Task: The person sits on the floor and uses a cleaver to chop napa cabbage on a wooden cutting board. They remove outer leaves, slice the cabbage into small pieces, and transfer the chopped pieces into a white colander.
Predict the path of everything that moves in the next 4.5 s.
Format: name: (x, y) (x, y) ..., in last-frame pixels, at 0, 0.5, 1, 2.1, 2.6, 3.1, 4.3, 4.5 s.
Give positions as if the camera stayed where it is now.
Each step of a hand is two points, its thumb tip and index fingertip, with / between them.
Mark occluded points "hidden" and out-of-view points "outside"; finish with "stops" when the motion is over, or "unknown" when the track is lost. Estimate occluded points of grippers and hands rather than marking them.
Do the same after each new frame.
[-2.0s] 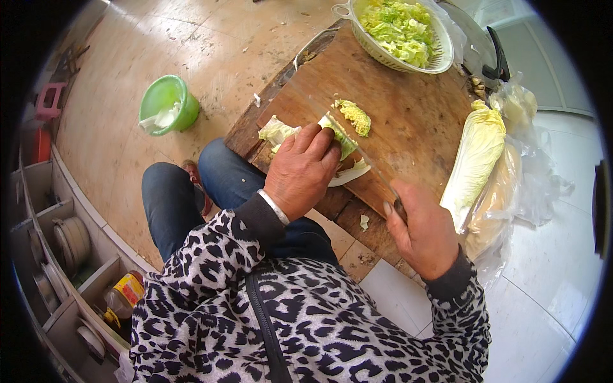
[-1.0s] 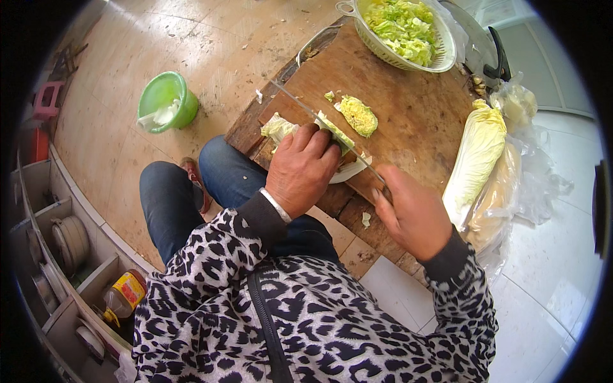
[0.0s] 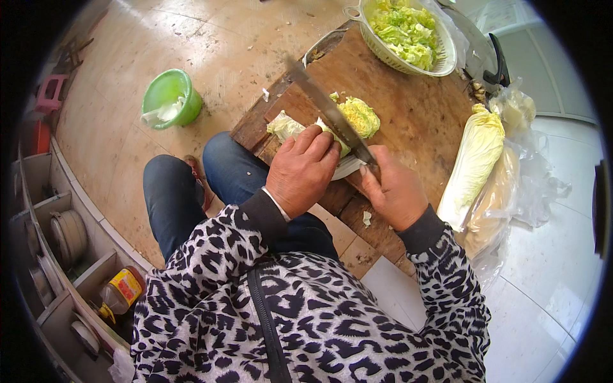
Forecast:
steel cleaver with wooden handle: (330, 112) (321, 126) (351, 97) (353, 151) (345, 154) (341, 138) (346, 142) (348, 172)
napa cabbage section with loose outer leaves: (306, 136) (305, 138) (308, 139) (294, 129) (290, 123) (292, 124) (280, 138) (283, 137)
left hand: (330, 164)/(336, 145) (327, 165)/(332, 149) (328, 168)/(327, 141) (310, 136)/(295, 145) (315, 133)/(294, 138) (316, 134)/(294, 134) (277, 155)/(285, 143) (283, 154)/(289, 143)
right hand: (364, 173)/(368, 154) (370, 189)/(370, 167) (374, 156)/(380, 139) (370, 236)/(377, 223) (365, 232)/(373, 217) (366, 210)/(375, 203) (365, 217)/(372, 215) (369, 245)/(376, 245)

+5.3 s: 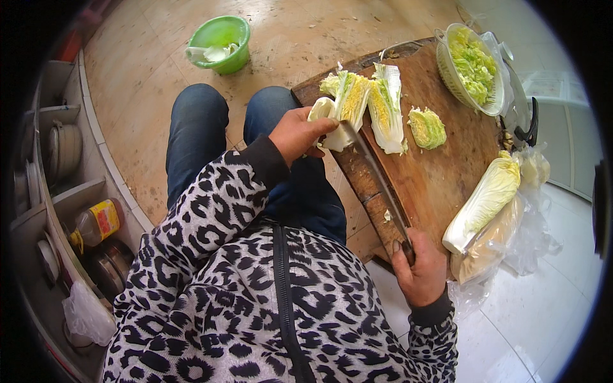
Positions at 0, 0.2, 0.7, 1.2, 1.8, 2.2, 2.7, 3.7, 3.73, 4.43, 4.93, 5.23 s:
steel cleaver with wooden handle: (375, 175) (369, 171) (361, 164) (362, 163) (375, 165) (368, 167) (404, 171) (407, 161) (407, 161) (378, 161) (416, 163) (428, 167)
napa cabbage section with loose outer leaves: (343, 108) (343, 108) (345, 104) (346, 101) (346, 101) (350, 100) (367, 106) (367, 104) (367, 104) (360, 96) (365, 106) (358, 103)
left hand: (334, 120)/(335, 121) (332, 121)/(335, 121) (329, 125)/(338, 123) (333, 124)/(338, 122) (336, 123)/(337, 121) (345, 127)/(344, 123) (366, 120)/(361, 118) (364, 118)/(359, 116) (364, 118)/(358, 115) (359, 117)/(353, 99) (366, 124)/(363, 106) (352, 117)/(349, 105)
right hand: (397, 247)/(403, 234) (400, 242)/(406, 229) (398, 235)/(403, 223) (398, 234)/(405, 226) (394, 232)/(402, 223) (397, 242)/(403, 229) (392, 236)/(398, 234) (398, 225)/(404, 224) (399, 225)/(404, 224) (406, 234)/(412, 222) (405, 223)/(406, 222) (421, 235)/(427, 233)

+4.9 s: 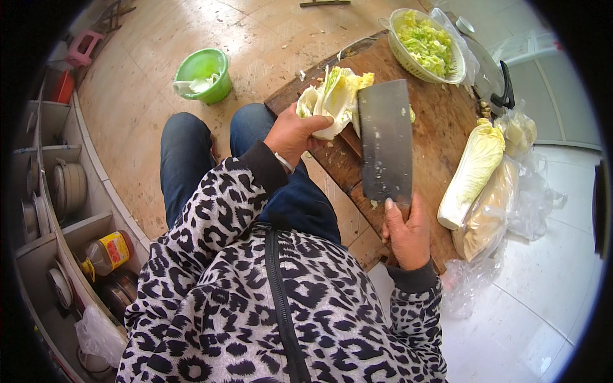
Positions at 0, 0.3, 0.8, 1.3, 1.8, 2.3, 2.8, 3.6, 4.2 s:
steel cleaver with wooden handle: (386, 142) (398, 143) (341, 151) (338, 148) (370, 155) (366, 156) (366, 160) (362, 163) (339, 142)
napa cabbage section with loose outer leaves: (329, 101) (322, 101) (312, 114) (311, 118) (308, 116) (309, 118) (308, 122) (305, 128) (296, 138)
left hand: (331, 117)/(328, 103) (317, 113)/(316, 106) (307, 130)/(306, 119) (308, 139)/(304, 126) (305, 117)/(300, 103) (321, 115)/(308, 99) (329, 113)/(324, 95) (298, 115)/(297, 109) (290, 123)/(290, 111)
right hand: (388, 200)/(390, 201) (406, 209)/(413, 208) (375, 216)/(381, 206) (367, 209)/(375, 197) (384, 218)/(387, 216) (377, 210)/(378, 209) (376, 213)/(374, 203) (375, 212)/(374, 202) (351, 198)/(351, 188)

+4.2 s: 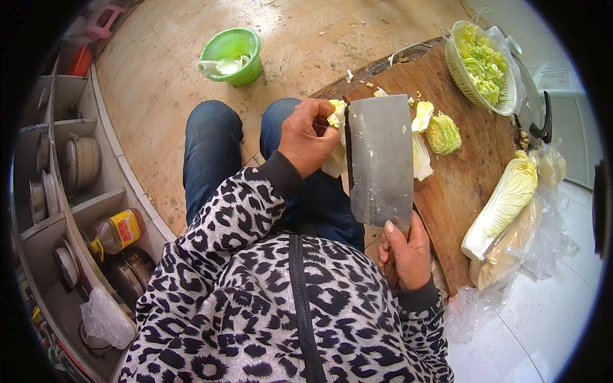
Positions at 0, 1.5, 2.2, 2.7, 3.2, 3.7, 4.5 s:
steel cleaver with wooden handle: (381, 161) (358, 137) (431, 160) (449, 190) (445, 193) (438, 200) (426, 202)
napa cabbage section with loose outer leaves: (335, 148) hidden (324, 119) stops
napa cabbage wedge with yellow heart: (418, 151) (418, 151) (418, 151) (418, 151) (414, 146) (412, 142) (408, 141)
small torn cabbage leaf: (336, 114) (314, 109) (441, 87) (441, 102) stops
left hand: (330, 129)/(331, 115) (312, 109)/(308, 105) (437, 99)/(430, 85) (402, 131)/(400, 114) (390, 141)/(398, 130) (392, 137)/(399, 132) (390, 143)/(400, 138)
right hand: (386, 225)/(387, 210) (368, 190)/(366, 183) (420, 216)/(419, 209) (448, 253)/(451, 249) (462, 258)/(467, 251) (435, 262)/(437, 262) (420, 257)/(418, 248)

